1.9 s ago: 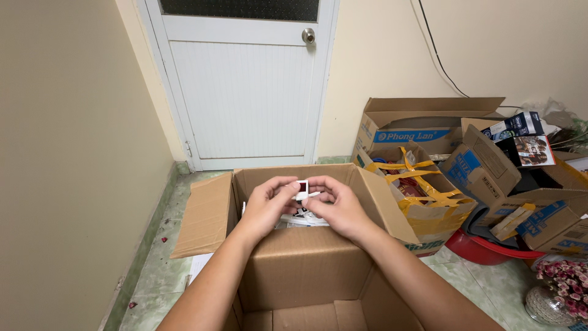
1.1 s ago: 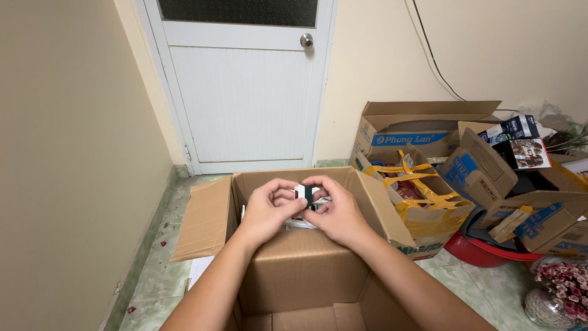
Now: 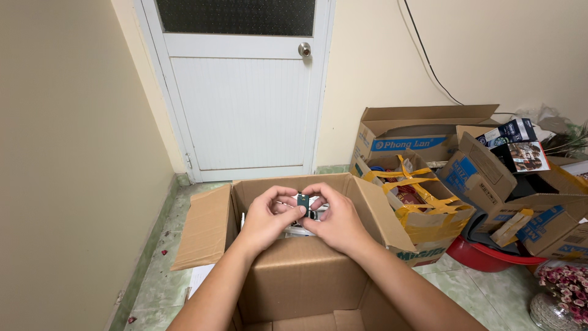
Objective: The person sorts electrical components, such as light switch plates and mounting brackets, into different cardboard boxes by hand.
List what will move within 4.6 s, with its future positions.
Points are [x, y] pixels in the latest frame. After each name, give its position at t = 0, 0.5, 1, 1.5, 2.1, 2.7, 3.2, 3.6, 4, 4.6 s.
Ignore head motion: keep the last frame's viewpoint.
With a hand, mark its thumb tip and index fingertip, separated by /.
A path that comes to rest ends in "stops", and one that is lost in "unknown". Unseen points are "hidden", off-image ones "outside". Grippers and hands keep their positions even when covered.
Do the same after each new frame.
white and green indicator module with red lens: [303, 205] [304, 205] [305, 204] [295, 217] hidden hidden hidden hidden hidden hidden
white and green indicator module with red lens: hidden hidden hidden hidden hidden hidden [312, 314] [310, 202] stops
left hand: [305, 211]/[296, 195] [302, 211]/[296, 195] [300, 206]/[295, 193] [278, 188]/[273, 185] [280, 194]/[278, 189] [286, 196]/[285, 191] [286, 197]/[287, 193] [299, 200]/[303, 201] [309, 210]/[300, 192] [314, 213]/[307, 194]
right hand: [306, 223]/[307, 195] [303, 224]/[304, 193] [304, 222]/[306, 193] [302, 231]/[295, 206] outside unknown

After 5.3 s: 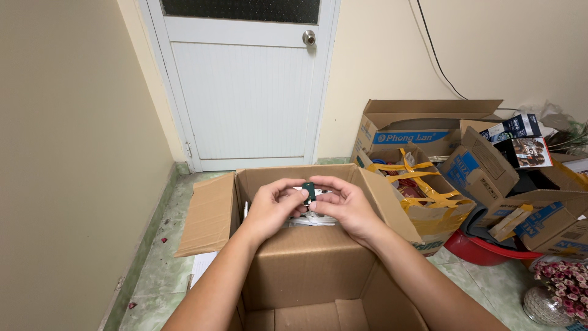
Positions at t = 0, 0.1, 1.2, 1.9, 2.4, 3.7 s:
right hand: [308, 208]/[311, 179] [309, 209]/[312, 178] [311, 194]/[309, 188] [306, 211]/[313, 178] [309, 213]/[311, 183] [308, 217]/[310, 183]

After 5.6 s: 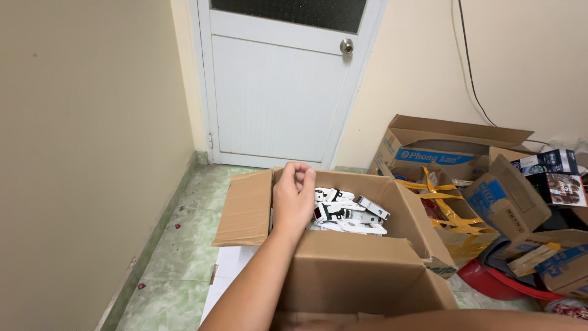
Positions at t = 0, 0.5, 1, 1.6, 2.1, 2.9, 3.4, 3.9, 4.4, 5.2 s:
left hand: [309, 173]/[309, 174] [312, 175]/[312, 178] [313, 176]/[314, 180] [318, 184]/[319, 185] [342, 198]/[341, 201] [346, 206]/[338, 191] [347, 216]/[340, 192] [345, 202]/[340, 197] [347, 209]/[338, 191] [346, 212]/[337, 196]

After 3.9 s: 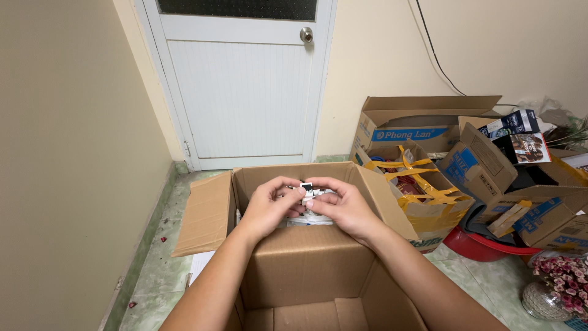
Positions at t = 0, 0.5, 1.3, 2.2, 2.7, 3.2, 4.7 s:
left hand: [305, 192]/[303, 187] [307, 198]/[300, 182] [307, 201]/[299, 187] [303, 200]/[299, 184] [308, 204]/[300, 185] stops

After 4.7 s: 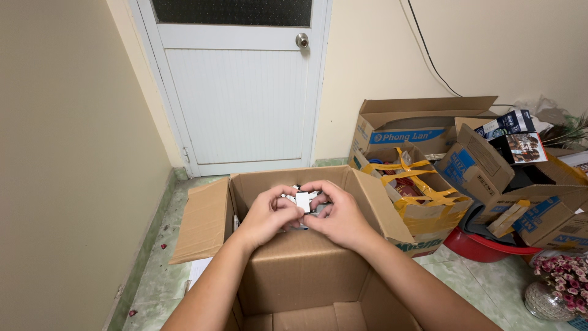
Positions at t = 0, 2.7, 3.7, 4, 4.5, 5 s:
white and black rocker switch: [303, 202] [149, 179] stops
cardboard box with green print and yellow tape: [306, 291] [291, 293] [399, 209] hidden hidden hidden
cardboard box of parts with fragile tape and white label: [296, 208] [296, 208] [296, 208] [296, 208] [296, 208] [310, 172]
right hand: [305, 221]/[304, 191] [331, 301]/[304, 265] [412, 214]/[402, 161] unknown

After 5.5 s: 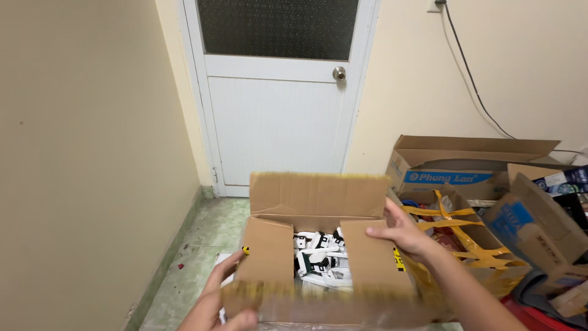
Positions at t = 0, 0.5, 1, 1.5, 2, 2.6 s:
cardboard box of parts with fragile tape and white label: [320, 259] [284, 265] [264, 272] [436, 320] outside outside
left hand: [257, 311]/[263, 283] [217, 241]/[196, 247] [162, 249]/[160, 287] [334, 281]/[331, 296] [386, 309]/[366, 298] [423, 315]/[395, 293]
right hand: [368, 231]/[366, 210] [350, 229]/[352, 215] [364, 227]/[351, 232] [484, 246]/[464, 254] [517, 267]/[503, 267] [541, 295]/[559, 284]

